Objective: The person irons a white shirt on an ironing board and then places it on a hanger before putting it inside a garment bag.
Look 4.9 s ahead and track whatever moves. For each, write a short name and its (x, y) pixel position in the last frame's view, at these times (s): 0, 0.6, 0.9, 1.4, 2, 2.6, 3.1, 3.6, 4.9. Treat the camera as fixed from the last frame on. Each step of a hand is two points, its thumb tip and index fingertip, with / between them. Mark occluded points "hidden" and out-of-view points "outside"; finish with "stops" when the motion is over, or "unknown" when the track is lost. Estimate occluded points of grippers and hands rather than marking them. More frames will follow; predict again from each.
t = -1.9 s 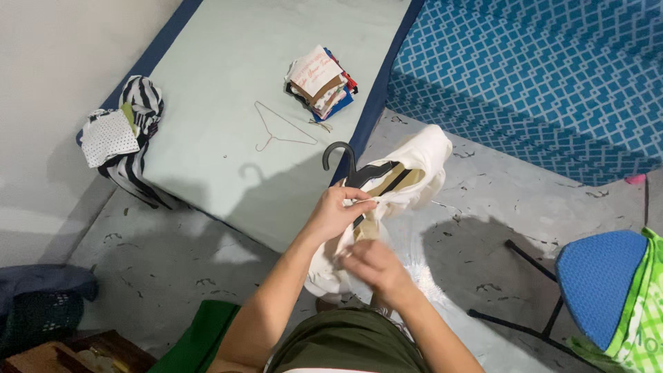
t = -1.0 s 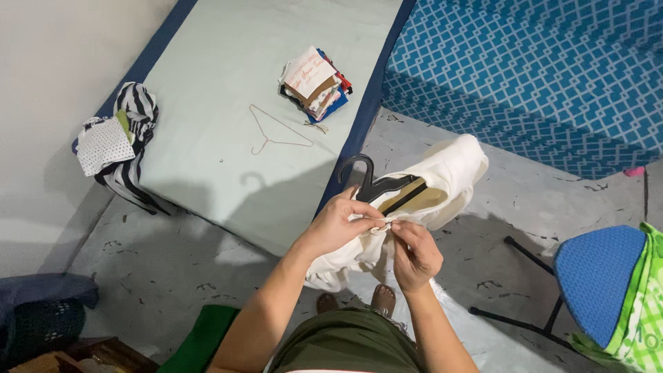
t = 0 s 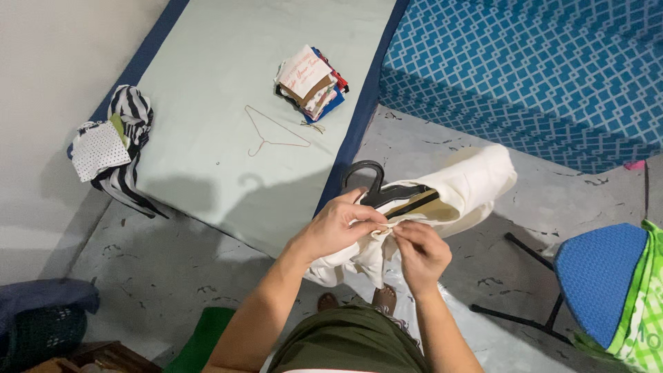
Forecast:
white shirt: (404, 220) (407, 216) (387, 223) (365, 230) (359, 202) (367, 202) (364, 208) (361, 218) (341, 223)
black plastic hanger: (379, 195) (375, 188) (369, 182) (352, 186) (369, 143) (375, 149) (375, 157) (377, 169) (342, 182)
left hand: (381, 227)/(384, 222) (382, 218)/(382, 213) (370, 204)/(379, 199) (350, 210)/(354, 210) (315, 187)/(310, 186) (334, 189)/(321, 172) (328, 195)/(325, 186) (328, 201)/(326, 196) (306, 204)/(290, 197)
right hand: (396, 233)/(399, 230) (392, 228)/(396, 223) (397, 220)/(406, 208) (371, 187)/(364, 173) (381, 146)/(379, 124) (389, 155)/(386, 135) (388, 162)/(381, 144) (387, 175)/(384, 159) (358, 188)/(365, 179)

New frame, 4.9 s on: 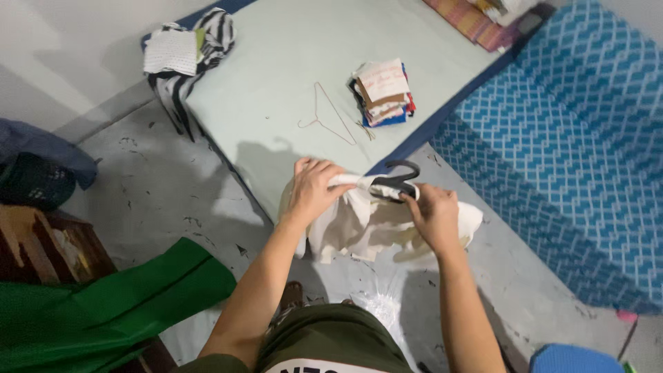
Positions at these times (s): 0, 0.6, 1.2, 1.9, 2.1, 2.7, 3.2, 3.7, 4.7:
white shirt: (373, 220) (287, 218) (257, 179) (174, 237) (155, 276) (63, 339) outside outside outside
black plastic hanger: (392, 185) (259, 168) (188, 99) (112, 163) (74, 213) outside outside outside outside
green mesh garment bag: (104, 309) (104, 309) (104, 309) (104, 309) (104, 309) (104, 309) (104, 309) (104, 309) outside
left hand: (354, 187)/(343, 174) (230, 217)/(221, 209) (288, 199)/(274, 186) (205, 262)/(189, 267) (194, 302)/(178, 315) (133, 358)/outside (94, 289)/(85, 301) (44, 249)/(29, 255) outside
right hand: (403, 198)/(413, 193) (286, 174)/(292, 161) (232, 125)/(247, 111) (155, 170)/(154, 160) (119, 212)/(115, 200) outside outside outside outside

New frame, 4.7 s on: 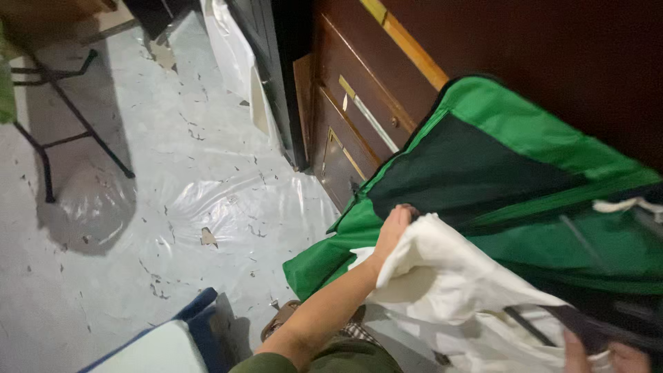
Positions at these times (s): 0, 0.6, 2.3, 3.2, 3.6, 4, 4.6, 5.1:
white shirt: (466, 295) (432, 273) (524, 276) (543, 295) (565, 324) (559, 323) (552, 331) (516, 331)
black plastic hanger: (580, 323) (523, 270) outside outside (647, 181) stops
green mesh garment bag: (497, 197) (489, 174) (498, 152) (450, 172) (438, 165) stops
left hand: (422, 233)/(417, 213) (371, 202)/(370, 190) (491, 208)/(512, 192) (457, 216)/(484, 187) (517, 258)/(536, 239) (547, 276)/(566, 251) (552, 273)/(566, 251) (540, 265)/(557, 247)
right hand: (571, 330)/(589, 323) (514, 288)/(539, 286) outside (629, 269)/outside outside/(658, 331) outside/(652, 357) (640, 361)/(637, 350) outside

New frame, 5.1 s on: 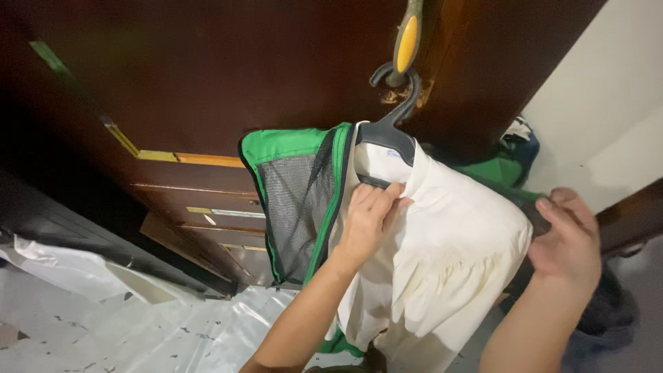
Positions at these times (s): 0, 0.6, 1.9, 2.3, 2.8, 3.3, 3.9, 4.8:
white shirt: (435, 249) (384, 281) (377, 223) (368, 212) (375, 210) (386, 219) (361, 243) (330, 228)
green mesh garment bag: (306, 207) (325, 209) (313, 204) (323, 216) (338, 220) (343, 196) (344, 214) (376, 234)
left hand: (407, 202)/(401, 186) (414, 229)/(413, 206) (352, 268)/(345, 260) (371, 316)/(370, 300) (333, 317)/(310, 304) (333, 309)/(319, 300) (319, 317)/(313, 312) outside/(320, 355)
right hand: (545, 208)/(554, 207) (430, 263)/(446, 256) (419, 329)/(433, 323) (373, 332)/(376, 331) (347, 328)/(359, 315) (352, 311)/(361, 301) (343, 323)/(341, 319) (321, 283)/(311, 278)

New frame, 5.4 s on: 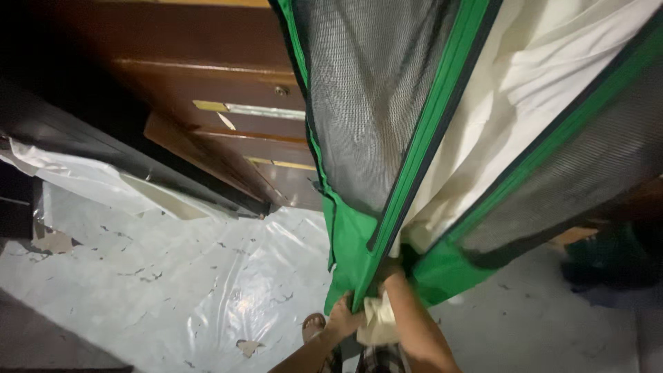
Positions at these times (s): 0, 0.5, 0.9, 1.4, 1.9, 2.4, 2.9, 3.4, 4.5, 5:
white shirt: (513, 114) (563, 100) (563, 100) (563, 100) (563, 100) (482, 175) (468, 168) (485, 117) stops
green mesh garment bag: (414, 155) (401, 147) (427, 142) (451, 115) (448, 117) (451, 106) (460, 119) (495, 135) (439, 136) (414, 156)
left hand: (364, 312)/(354, 291) (358, 296)/(347, 276) (420, 156)/(419, 136) outside outside (584, 71)/(636, 14) (575, 65)/(589, 34) (531, 44)/(525, 60) (428, 151)/(411, 135) (364, 255)/(362, 243)
right hand: (375, 231)/(369, 229) (376, 275)/(380, 276) (496, 134)/(501, 121) outside outside outside outside outside (466, 164)/(491, 155) (428, 221)/(433, 227)

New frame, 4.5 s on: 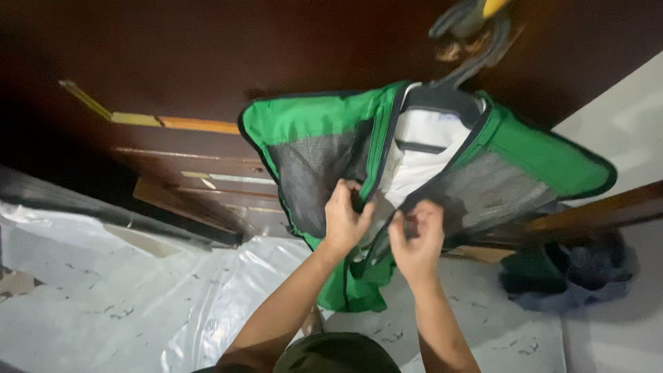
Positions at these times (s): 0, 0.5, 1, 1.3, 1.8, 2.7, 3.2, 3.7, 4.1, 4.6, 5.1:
green mesh garment bag: (378, 192) (369, 192) (370, 188) (369, 192) (371, 197) (387, 193) (391, 204) (389, 199) (385, 198) (396, 210) (389, 209)
left hand: (370, 204)/(357, 192) (330, 280)/(328, 269) (336, 318)/(335, 307) (336, 288)/(330, 287) (342, 312)/(338, 306) (334, 328)/(334, 315) (336, 311)/(335, 312) (358, 291)/(345, 287) (386, 237)/(372, 232) (408, 176)/(398, 170) (344, 186)/(321, 178)
right hand: (395, 216)/(411, 210) (379, 251)/(384, 255) (355, 294)/(354, 298) (349, 284)/(345, 290) (344, 294)/(342, 291) (335, 322)/(331, 331) (338, 312)/(335, 321) (369, 271)/(361, 277) (400, 199)/(386, 210) (438, 91)/(420, 105) (478, 170)/(469, 159)

